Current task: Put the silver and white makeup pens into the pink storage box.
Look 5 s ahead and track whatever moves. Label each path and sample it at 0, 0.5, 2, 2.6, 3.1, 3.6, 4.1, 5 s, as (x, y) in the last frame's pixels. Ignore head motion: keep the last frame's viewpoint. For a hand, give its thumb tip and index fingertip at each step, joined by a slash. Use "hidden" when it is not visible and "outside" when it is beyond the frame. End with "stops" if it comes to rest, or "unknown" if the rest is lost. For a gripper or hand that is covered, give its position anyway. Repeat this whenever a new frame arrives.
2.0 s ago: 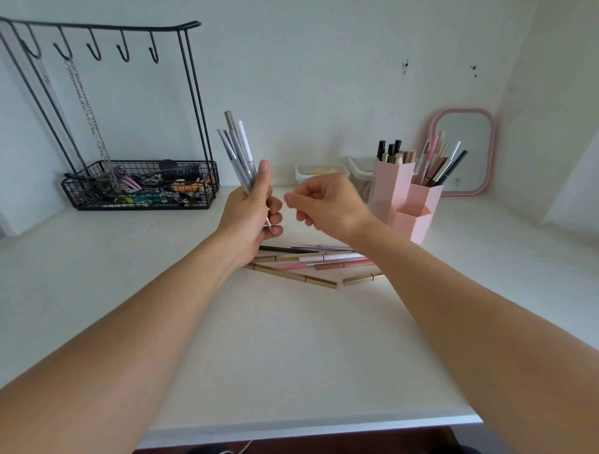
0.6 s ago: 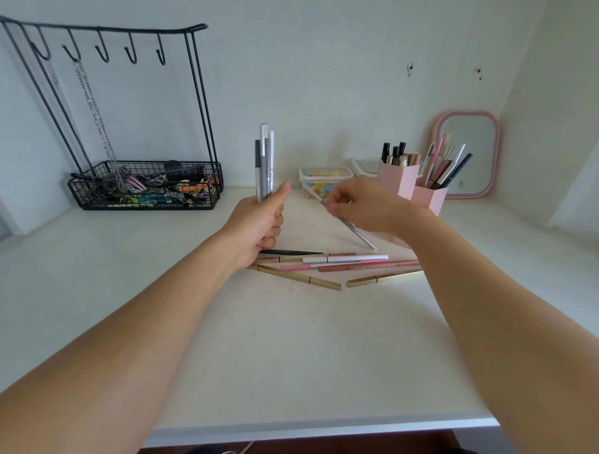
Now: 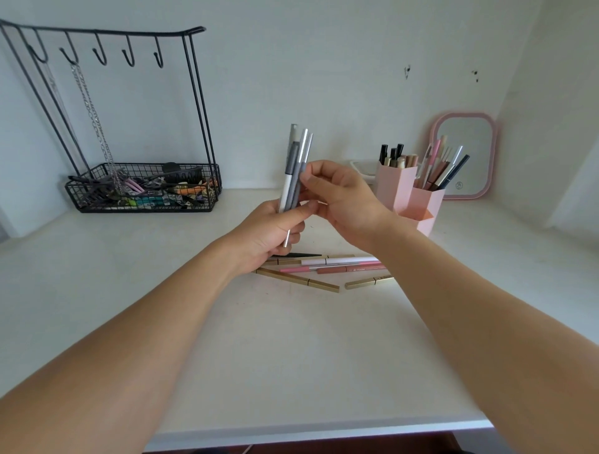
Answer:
bunch of makeup pens: (292, 178) (257, 165) (270, 183) (252, 172) (256, 175) (276, 177) (293, 188) (269, 174)
slim silver makeup pen: (299, 183) (267, 165) hidden hidden hidden hidden hidden hidden
black makeup pen: (292, 255) (292, 255) (294, 182) hidden hidden hidden hidden hidden
white makeup pen: (343, 260) (343, 260) (343, 260) (343, 260) (357, 253) (324, 196) (304, 203) (278, 179)
left hand: (317, 204)/(306, 213) (286, 177)/(275, 203) (292, 185)/(313, 210) (282, 176)/(263, 202) (281, 185)/(264, 211) (305, 181)/(301, 209) (325, 210)/(304, 231) (298, 194)/(276, 216)
right hand: (302, 178)/(299, 182) (290, 194)/(293, 196) (298, 193)/(298, 200) (302, 248)/(303, 243) (312, 253)/(315, 245) (320, 158)/(317, 168) (310, 168)/(304, 167) (334, 269)/(333, 265)

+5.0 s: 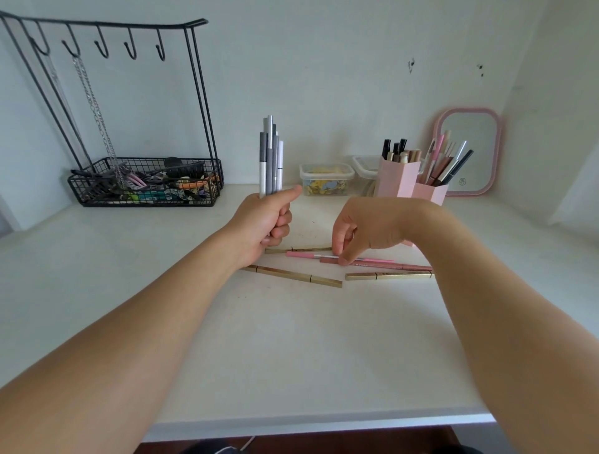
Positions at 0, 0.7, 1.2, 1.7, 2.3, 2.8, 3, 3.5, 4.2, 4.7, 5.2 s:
bunch of makeup pens: (271, 168) (265, 169) (292, 182) (253, 163) (274, 170) (299, 179) (298, 186) (240, 162) (265, 168) (287, 179) (261, 161)
pink and silver makeup pen: (339, 257) (324, 186) (303, 191) (260, 157) (280, 161) (309, 173) (301, 171) (243, 152) (267, 156) (294, 165) (263, 147)
dusty rose makeup pen: (375, 265) (375, 265) (375, 265) (373, 263) (342, 202) (313, 194) (305, 201) (252, 159) (273, 166) (270, 163) (268, 159)
gold makeup pen: (314, 249) (314, 249) (314, 249) (314, 249) (314, 249) (314, 249) (314, 249) (314, 249) (301, 173) (300, 185) (272, 157)
left hand: (300, 189)/(278, 211) (304, 171)/(303, 197) (328, 207)/(322, 219) (288, 176)/(268, 199) (313, 178)/(294, 209) (330, 194)/(324, 218) (332, 208)/(315, 224) (274, 161)/(267, 192) (304, 171)/(288, 203) (332, 214)/(315, 217) (293, 174)/(284, 195)
right hand: (336, 264)/(334, 259) (323, 190)/(320, 182) (302, 196)/(304, 195) (334, 262)/(341, 255) (329, 177)/(332, 184) (322, 166)/(320, 162) (314, 174)/(311, 168) (322, 243)/(325, 235) (306, 198)/(308, 203) (300, 202)/(303, 205) (345, 268)/(337, 250)

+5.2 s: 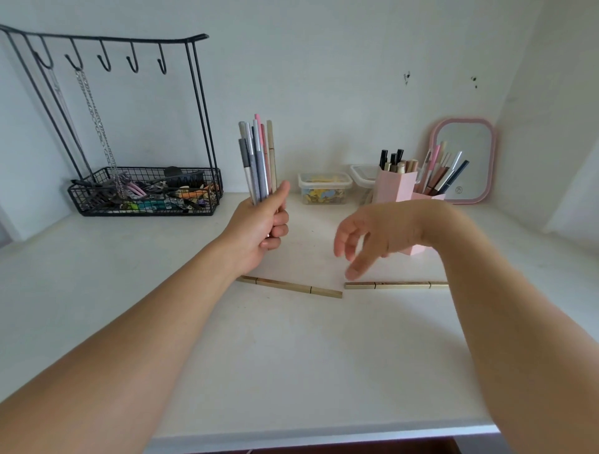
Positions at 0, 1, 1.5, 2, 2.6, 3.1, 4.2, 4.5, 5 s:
bunch of makeup pens: (260, 172) (286, 184) (298, 189) (301, 197) (235, 175) (267, 175) (327, 202) (391, 157) (433, 181)
gold makeup pen: (397, 285) (323, 207) (308, 203) hidden hidden hidden hidden hidden hidden
gold makeup pen: (289, 286) (289, 286) (289, 286) (289, 286) (289, 284) (314, 196) hidden hidden hidden
left hand: (292, 184)/(284, 205) (326, 211)/(316, 217) (326, 208)/(309, 227) (325, 222)/(321, 240) (271, 180)/(262, 197) (298, 181)/(298, 206) (284, 203)/(303, 202) (303, 190)/(324, 208) (322, 203)/(335, 229)
right hand: (344, 278)/(336, 259) (337, 170)/(332, 157) (316, 180)/(315, 158) (289, 193)/(295, 200) (280, 291)/(295, 281) (313, 194)/(319, 206) (300, 178)/(309, 200) (360, 136)/(359, 168) (408, 173)/(406, 189)

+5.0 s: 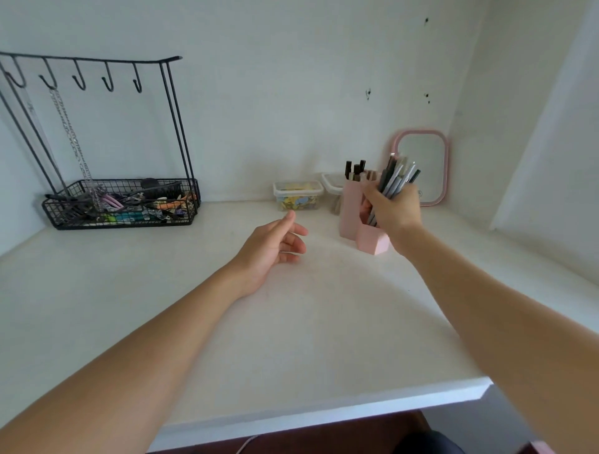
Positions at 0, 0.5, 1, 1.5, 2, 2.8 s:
bunch of makeup pens: (389, 189) (353, 195) (347, 208) (347, 210) (308, 207) (258, 178)
pink pen storage box: (365, 217) (337, 225) (318, 229) (314, 229) (260, 224) (221, 191)
left hand: (293, 212)/(306, 234) (306, 223)/(289, 208) (323, 260)/(283, 198) (317, 250)/(283, 200) (265, 231)/(255, 209) (223, 214)/(228, 195)
right hand: (368, 182)/(367, 197) (327, 203)/(334, 199) (334, 197)/(362, 164) (321, 191)/(378, 175) (255, 245)/(286, 204) (237, 212)/(252, 200)

